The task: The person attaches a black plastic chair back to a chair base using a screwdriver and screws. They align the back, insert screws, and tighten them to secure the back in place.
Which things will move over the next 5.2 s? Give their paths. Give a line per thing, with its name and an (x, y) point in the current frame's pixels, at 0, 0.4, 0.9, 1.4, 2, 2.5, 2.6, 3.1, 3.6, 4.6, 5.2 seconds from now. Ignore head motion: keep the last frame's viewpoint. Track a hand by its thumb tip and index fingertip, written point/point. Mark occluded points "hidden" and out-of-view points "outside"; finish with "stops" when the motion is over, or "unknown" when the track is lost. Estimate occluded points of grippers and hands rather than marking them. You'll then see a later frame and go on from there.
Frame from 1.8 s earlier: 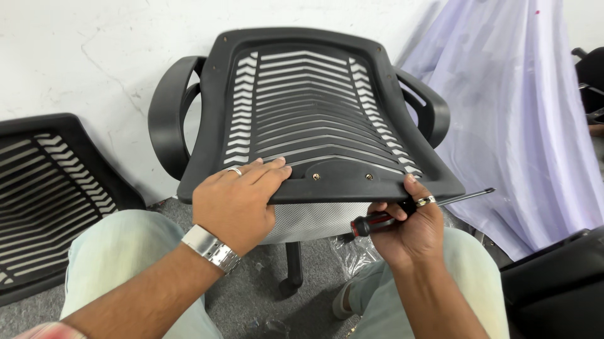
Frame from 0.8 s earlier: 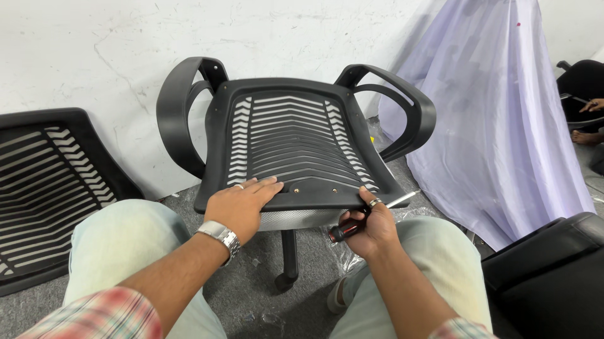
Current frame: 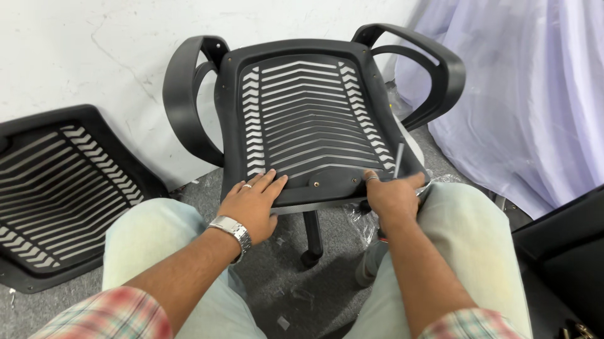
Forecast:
red and black screwdriver: (395, 177) (386, 174) (346, 164) (330, 179) (420, 212) (546, 251) (571, 261) outside outside outside outside
left hand: (275, 217)/(285, 175) (320, 211)/(315, 167) (335, 184)/(328, 170) (324, 198)/(310, 203) (401, 225)/(399, 219) (514, 248)/(518, 249) (539, 263)/(542, 264) outside outside outside outside
right hand: (369, 177)/(425, 179) (370, 158)/(371, 164) (360, 153)/(341, 153) (360, 161)/(335, 167) (479, 215)/(472, 201) outside outside outside outside outside outside

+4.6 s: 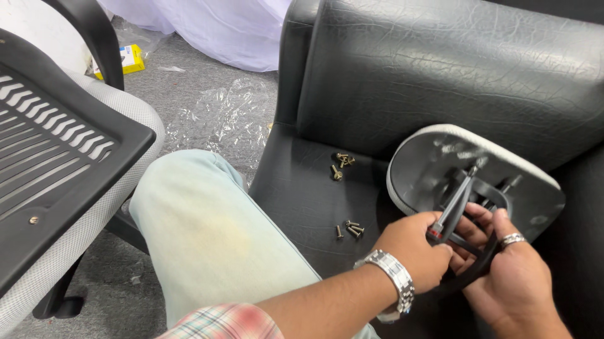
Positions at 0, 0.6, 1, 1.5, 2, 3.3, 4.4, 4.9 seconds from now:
red and black screwdriver: (440, 226) (375, 173) (207, 129) outside outside outside outside outside
headrest with black bracket: (472, 196) (434, 168) (293, 91) (54, 136) outside outside outside outside
left hand: (445, 249)/(449, 224) (386, 203)/(384, 187) (234, 156)/(244, 129) outside outside outside outside/(15, 333) outside
right hand: (508, 214)/(462, 208) (451, 176)/(417, 159) (293, 92)/(264, 92) outside outside (34, 297)/(47, 324) (16, 308)/(33, 332) outside/(9, 327)

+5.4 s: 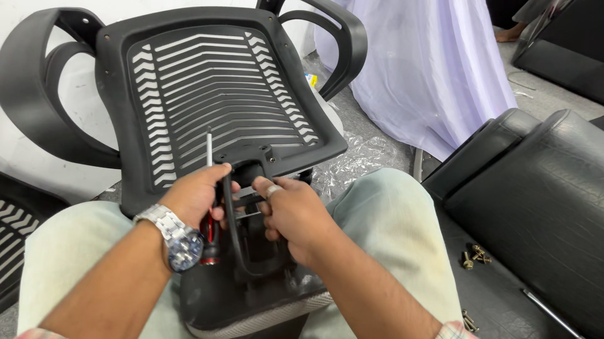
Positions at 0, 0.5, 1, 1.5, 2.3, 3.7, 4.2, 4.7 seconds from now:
red and black screwdriver: (210, 198) (205, 217) (208, 189) (193, 199) (306, 204) (443, 258) stops
headrest with black bracket: (253, 259) (260, 259) (245, 257) (248, 250) (294, 231) stops
left hand: (226, 164)/(233, 187) (221, 176)/(233, 205) (234, 156)/(238, 180) (220, 166)/(214, 198) (335, 176)/(344, 176) (467, 247)/(465, 251) (468, 253)/(468, 257) (467, 253)/(468, 256)
right hand: (259, 180)/(257, 195) (255, 211)/(253, 218) (268, 187)/(266, 207) (265, 211)/(268, 205) (383, 209)/(373, 208) (470, 254)/(480, 252) (484, 263)/(485, 262) (481, 269)/(487, 265)

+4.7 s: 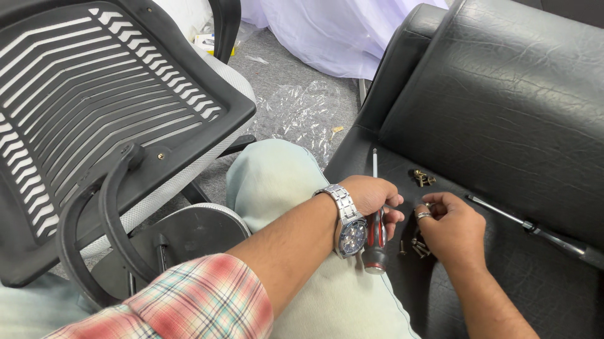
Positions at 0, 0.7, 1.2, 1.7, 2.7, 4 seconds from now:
red and black screwdriver: (375, 213) (342, 197) (93, 253) (94, 306) (84, 324) hidden
headrest with black bracket: (156, 247) (156, 247) (156, 247) (156, 247) (156, 247) (145, 292)
brass screw: (428, 204) (383, 183) (230, 216) (175, 248) hidden hidden
left hand: (394, 201)/(400, 202) (366, 169)/(367, 182) (123, 200)/(143, 212) (115, 257)/(137, 260) (74, 286)/(91, 289) (184, 281)/(174, 298)
right hand: (419, 209)/(427, 201) (398, 188)/(393, 183) (229, 229)/(235, 220) (179, 245)/(188, 241) (134, 268)/(148, 274) (156, 263)/(169, 267)

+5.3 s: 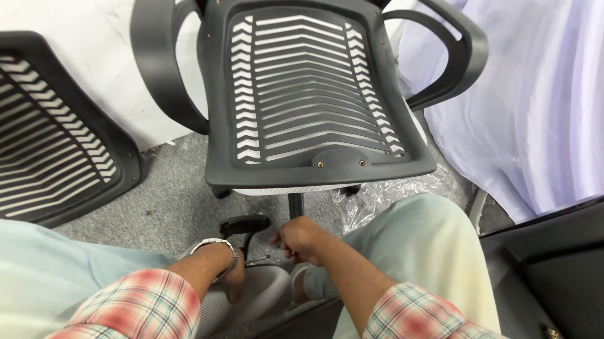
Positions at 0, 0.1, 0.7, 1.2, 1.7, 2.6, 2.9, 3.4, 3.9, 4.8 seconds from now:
black slatted chair back: (307, 87) (307, 87) (307, 87) (307, 87) (307, 87) (307, 87) (304, 96) (312, 92) (314, 94) (316, 98)
red and black screwdriver: (247, 264) (248, 262) (254, 250) (186, 203) (233, 242) (304, 201) (295, 195) (298, 195) (282, 199) (279, 209)
headrest with black bracket: (247, 282) (243, 286) (256, 283) (246, 306) (278, 288) (314, 266) (314, 255) (319, 260) (314, 276) (303, 287)
chair base with armrests: (300, 190) (300, 190) (300, 190) (300, 190) (300, 190) (300, 190) (299, 193) (304, 191) (311, 200) (315, 211)
left hand: (232, 305)/(226, 281) (224, 306)/(220, 279) (220, 297)/(252, 252) (232, 247)/(267, 251) (234, 245)/(248, 236) (329, 187)/(331, 205) (320, 179)/(325, 196) (320, 178)/(328, 195) (308, 175)/(313, 200) (308, 179)/(311, 205)
right hand: (282, 233)/(274, 242) (284, 233)/(280, 238) (278, 247)/(283, 231) (257, 314)/(274, 302) (291, 249)/(311, 261) (335, 207)/(341, 222) (397, 165)/(384, 193) (383, 158)/(386, 188) (367, 169)/(357, 197) (373, 203)/(361, 190)

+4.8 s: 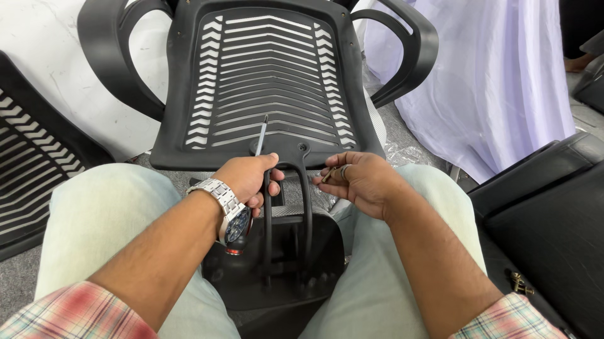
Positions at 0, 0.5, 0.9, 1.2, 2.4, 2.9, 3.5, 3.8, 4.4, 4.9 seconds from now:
brass screw: (326, 177) (324, 152) (307, 145) (304, 145) hidden hidden hidden hidden hidden hidden
right hand: (338, 173)/(327, 163) (334, 146)/(332, 143) (312, 142)/(315, 134) (308, 143)/(313, 133) (309, 143)/(313, 141) (300, 146)/(310, 144) (306, 146)/(307, 139) (303, 144)/(312, 144) (302, 140)/(314, 145) (302, 145)/(309, 140)

